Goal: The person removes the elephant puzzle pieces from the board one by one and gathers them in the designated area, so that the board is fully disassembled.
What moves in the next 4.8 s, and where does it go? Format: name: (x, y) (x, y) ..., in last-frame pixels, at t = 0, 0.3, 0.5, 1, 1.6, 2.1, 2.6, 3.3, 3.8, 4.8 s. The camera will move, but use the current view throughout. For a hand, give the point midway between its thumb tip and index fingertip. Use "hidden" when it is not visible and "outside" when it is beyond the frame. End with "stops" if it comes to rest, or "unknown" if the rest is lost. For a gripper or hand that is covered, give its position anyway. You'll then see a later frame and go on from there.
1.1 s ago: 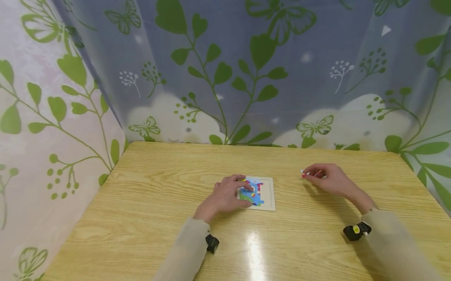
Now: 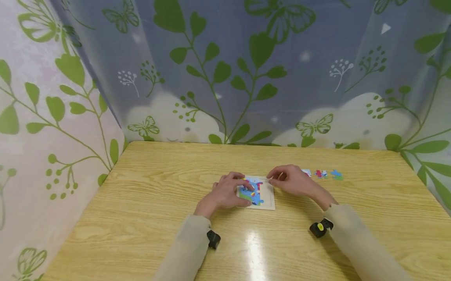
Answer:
right hand: (267, 179) (264, 180) (262, 181) (262, 181) (259, 183) (259, 182) stops

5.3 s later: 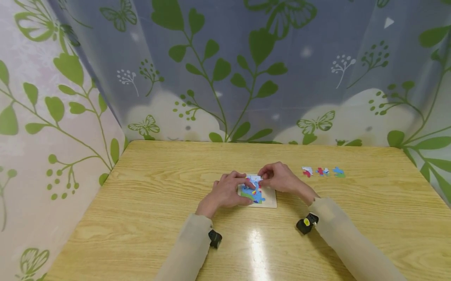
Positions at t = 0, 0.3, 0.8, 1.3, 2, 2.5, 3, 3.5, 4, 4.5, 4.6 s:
light blue puzzle piece with red tabs: (255, 179) (256, 179) (255, 179) (256, 179) (256, 178) (262, 180) (274, 180) (285, 182) (296, 184) (302, 185) (303, 185)
right hand: (257, 178) (257, 178) (257, 178) (258, 177) (258, 175) (265, 175) (276, 176) (287, 178) (296, 179) (302, 180) (303, 180)

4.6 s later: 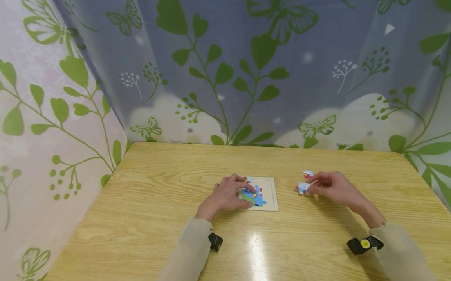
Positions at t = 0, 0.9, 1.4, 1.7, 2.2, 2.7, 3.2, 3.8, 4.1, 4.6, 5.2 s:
right hand: (304, 184) (310, 184) (309, 184) (309, 185) (295, 186) (277, 187) (265, 188) (260, 189) stops

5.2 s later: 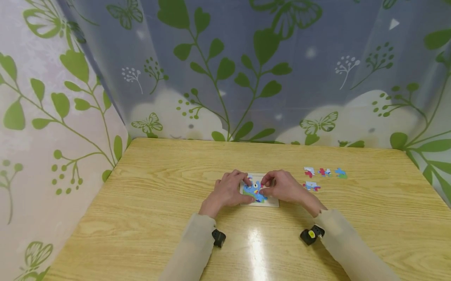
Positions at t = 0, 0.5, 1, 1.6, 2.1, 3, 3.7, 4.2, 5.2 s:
blue puzzle piece with elephant eye: (256, 187) (257, 187) (256, 187) (257, 187) (257, 186) (257, 186) (258, 185) (258, 185) (278, 182)
right hand: (260, 187) (260, 187) (257, 184) (257, 184) (257, 185) (257, 184) (258, 184) (259, 183) (279, 177)

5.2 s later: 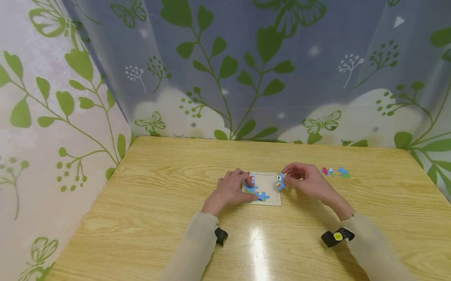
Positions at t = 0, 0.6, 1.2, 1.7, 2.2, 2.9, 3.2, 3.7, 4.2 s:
blue puzzle piece with elephant eye: (280, 181) (310, 181) (328, 186) (336, 186) (335, 187) (333, 187) (333, 187) (333, 187) hidden
right hand: (281, 176) (308, 174) (326, 179) (333, 179) (331, 179) (328, 180) (328, 179) (326, 180) (311, 182)

